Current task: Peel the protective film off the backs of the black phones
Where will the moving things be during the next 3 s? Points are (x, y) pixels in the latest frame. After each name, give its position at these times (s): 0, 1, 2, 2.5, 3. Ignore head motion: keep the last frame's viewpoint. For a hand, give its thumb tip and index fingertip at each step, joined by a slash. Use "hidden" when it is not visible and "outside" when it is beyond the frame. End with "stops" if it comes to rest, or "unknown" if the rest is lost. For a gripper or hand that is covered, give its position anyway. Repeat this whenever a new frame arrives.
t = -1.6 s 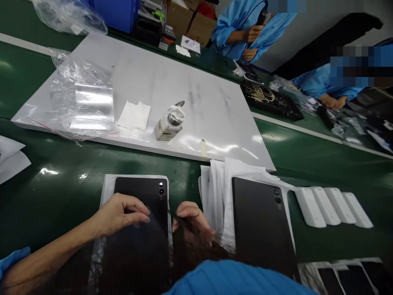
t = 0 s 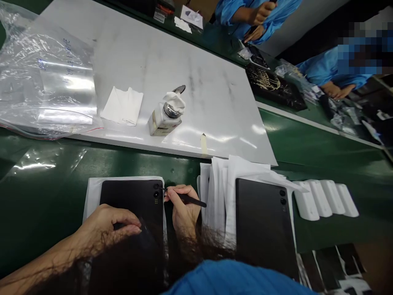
black tweezers: (185, 198) (186, 200) (185, 231) (182, 228) hidden
right hand: (169, 190)/(175, 194) (168, 189)/(175, 195) (162, 230)/(166, 230) (163, 227)/(167, 226) unknown

